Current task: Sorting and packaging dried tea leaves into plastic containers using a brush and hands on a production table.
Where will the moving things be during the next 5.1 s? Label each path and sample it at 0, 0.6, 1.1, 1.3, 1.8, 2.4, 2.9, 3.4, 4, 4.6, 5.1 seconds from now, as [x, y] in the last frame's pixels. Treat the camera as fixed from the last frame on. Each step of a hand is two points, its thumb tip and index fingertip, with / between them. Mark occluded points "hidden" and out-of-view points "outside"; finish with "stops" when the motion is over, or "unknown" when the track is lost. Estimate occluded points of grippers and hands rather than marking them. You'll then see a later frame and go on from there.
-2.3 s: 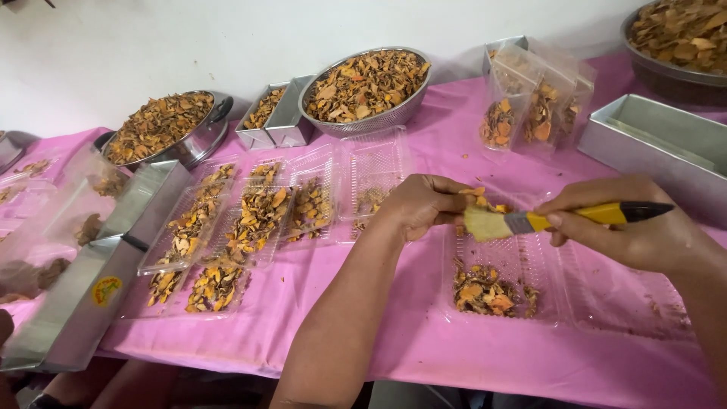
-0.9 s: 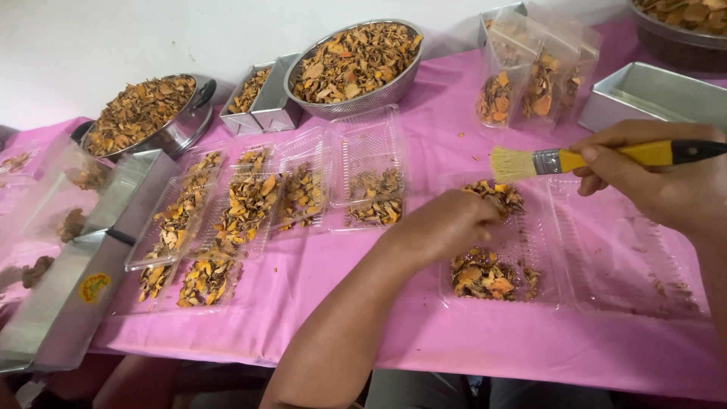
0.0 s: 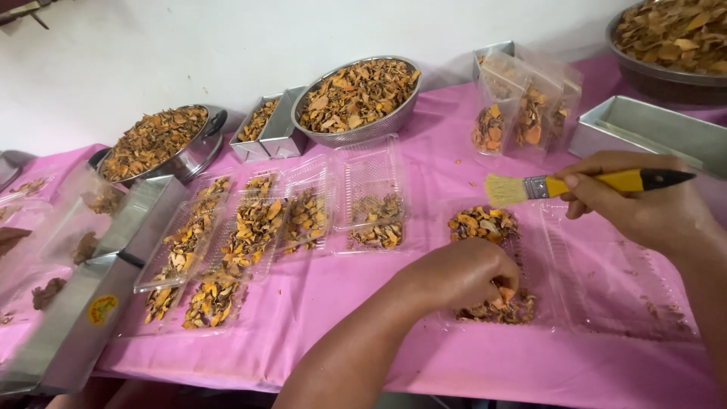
yellow-handled paintbrush: [579, 184] [586, 176] [593, 191] [585, 220] [598, 195] [580, 201] [584, 206] [613, 161] [607, 166] [561, 201] [562, 200]
pinch of dried orange slices: [503, 294] [495, 282] [492, 256] [487, 250] [483, 239] [470, 231] [476, 211] [492, 212] hidden hidden hidden
left hand: [494, 293]/[506, 305] [491, 275]/[499, 282] [487, 259]/[490, 253] [480, 253]/[484, 249] [476, 246]/[479, 235] [472, 230]/[477, 219] [473, 211]/[475, 205] [485, 205]/[495, 211] [493, 254]/[495, 251] [451, 275]/[493, 281] [459, 282]/[495, 294]
right hand: [567, 180]/[559, 179] [572, 169]/[565, 178] [574, 181]/[566, 196] [573, 212]/[564, 229] [586, 184]/[572, 191] [578, 198]/[558, 201] [574, 202]/[562, 219] [605, 149]/[591, 156] [592, 153]/[579, 163] [550, 196]/[547, 205] [551, 193]/[546, 203]

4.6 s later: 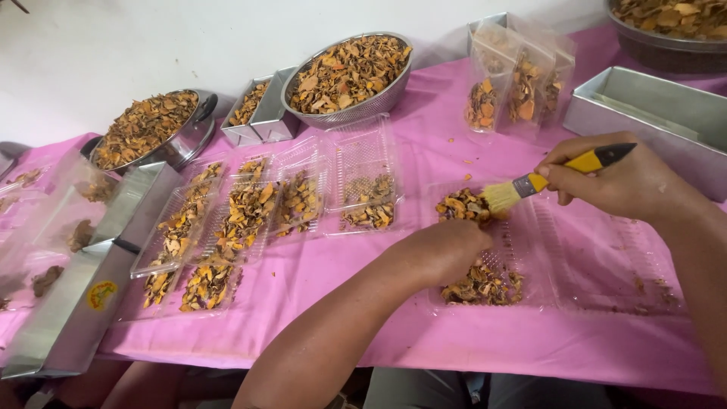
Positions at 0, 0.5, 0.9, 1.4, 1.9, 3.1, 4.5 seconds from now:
yellow-handled paintbrush: [554, 175] [555, 174] [555, 173] [553, 175] [553, 175] [583, 191] [565, 197]
pinch of dried orange slices: hidden hidden hidden hidden [480, 273] [473, 237] [470, 228]
left hand: [444, 252]/[487, 258] [451, 259]/[488, 271] [436, 265]/[464, 278] [441, 285]/[452, 299] [449, 268]/[459, 270] [471, 252]/[465, 233] [464, 240]/[464, 223]
right hand: [543, 171]/[540, 179] [545, 168]/[539, 178] [542, 168]/[540, 178] [544, 170]/[538, 182] [545, 172]/[538, 179] [583, 191]/[562, 188] [564, 188]/[548, 203]

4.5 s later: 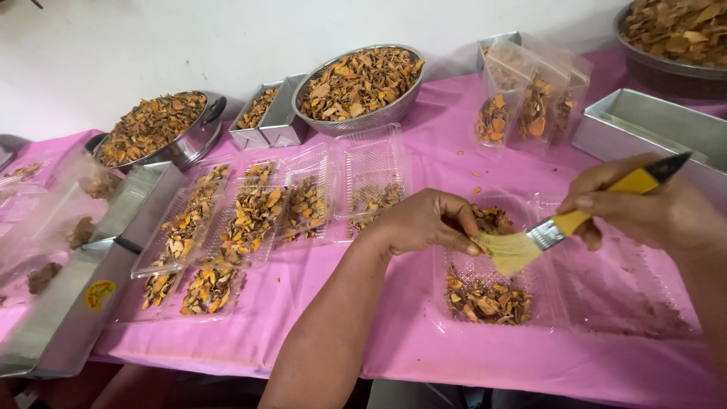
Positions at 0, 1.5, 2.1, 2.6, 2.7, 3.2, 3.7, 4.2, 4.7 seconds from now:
yellow-handled paintbrush: [582, 216] [594, 176] [590, 178] [609, 170] [610, 170] [601, 182] [596, 175] [602, 178] [590, 191]
pinch of dried orange slices: hidden hidden hidden [489, 258] [481, 248] [471, 200] [475, 203] [475, 209] [475, 210]
left hand: [475, 254]/[475, 237] [464, 237]/[489, 228] [491, 303]/[493, 305] [499, 257]/[501, 258] [494, 246]/[497, 241] [467, 204]/[474, 185] stops
right hand: [580, 206]/[563, 221] [581, 163]/[573, 180] [576, 165]/[571, 183] [597, 155]/[582, 166] [600, 156]/[583, 166] [593, 166]/[579, 183] [588, 164]/[576, 182] [603, 174]/[583, 185] [577, 181]/[563, 196]

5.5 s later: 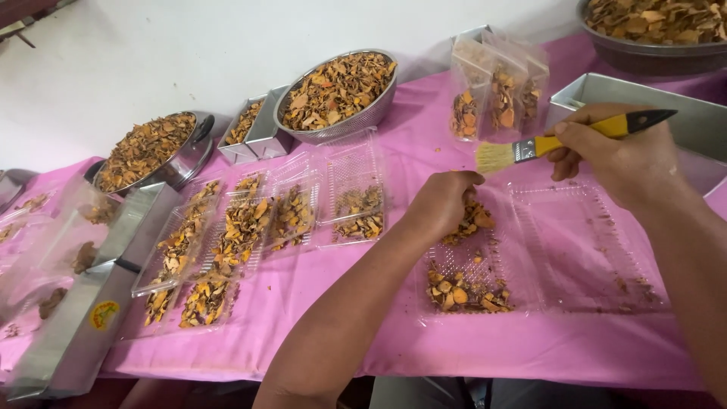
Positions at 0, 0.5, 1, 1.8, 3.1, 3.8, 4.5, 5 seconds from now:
yellow-handled paintbrush: [570, 140] [569, 140] [561, 145] [546, 157] [494, 202] [496, 201] [511, 192] [515, 186]
clear plastic clamshell container: [527, 250] [527, 250] [527, 250] [522, 261] [518, 264] [516, 261] [522, 252] [522, 247]
left hand: [459, 197]/[483, 180] [456, 199]/[480, 189] [472, 265]/[488, 268] [488, 297]/[484, 286] [437, 308]/[440, 326] [465, 307]/[484, 321] [469, 305]/[494, 299] [470, 294]/[451, 296]
right hand: [556, 128]/[552, 142] [556, 128]/[550, 140] [545, 134]/[544, 146] [533, 148]/[529, 160] [497, 231]/[478, 206] [497, 230]/[480, 207] [505, 218]/[496, 197] [507, 218]/[497, 191]

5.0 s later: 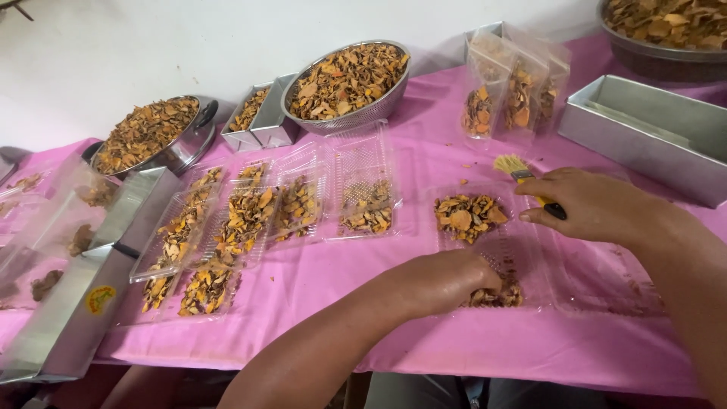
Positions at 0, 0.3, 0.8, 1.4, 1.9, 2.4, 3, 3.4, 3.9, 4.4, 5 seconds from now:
yellow-handled paintbrush: [532, 186] [539, 174] [594, 164] [574, 176] [563, 202] [577, 175] [579, 166] [583, 164] [585, 166] [563, 184] [573, 165]
pinch of dried orange slices: hidden [477, 295] [471, 227] [469, 227] [466, 228] [466, 220] [469, 220] [480, 229] [481, 237] [463, 220] [462, 215]
left hand: [485, 294]/[467, 295] [461, 290]/[462, 300] [471, 226]/[475, 207] [466, 222]/[466, 212] [463, 219]/[460, 213] [464, 213]/[461, 206] [465, 216]/[467, 202] [475, 233]/[475, 220] [481, 239]/[477, 230] [462, 216]/[457, 209] [461, 211]/[455, 204]
right hand: [522, 218]/[512, 190] [530, 198]/[517, 177] [597, 151]/[568, 165] [562, 163]/[550, 183] [560, 187]/[537, 205] [573, 159]/[557, 184] [578, 138]/[574, 165] [578, 140]/[560, 162] [581, 147]/[555, 164] [555, 169]/[540, 195] [573, 151]/[549, 173]

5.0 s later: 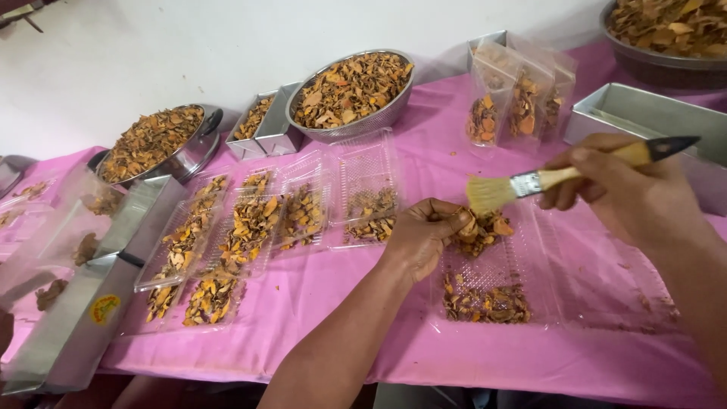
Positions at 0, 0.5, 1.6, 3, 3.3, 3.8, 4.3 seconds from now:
yellow-handled paintbrush: [577, 174] [589, 177] [586, 166] [555, 189] [554, 190] [556, 189] [581, 190]
pinch of dried orange slices: [466, 223] [466, 221] [485, 219] hidden hidden hidden hidden
pinch of dried orange slices: hidden hidden hidden hidden hidden [501, 323] [462, 252]
left hand: [464, 219]/[458, 212] [464, 217]/[459, 210] [465, 220]/[479, 224] [496, 323]/[516, 343] [489, 332]/[523, 317] [478, 320]/[478, 318] [463, 257]/[468, 241]
right hand: [576, 160]/[553, 182] [576, 158]/[562, 185] [571, 149]/[566, 164] [544, 177]/[539, 192] [543, 179]/[537, 195] [543, 178]/[539, 195] [574, 180]/[554, 193]

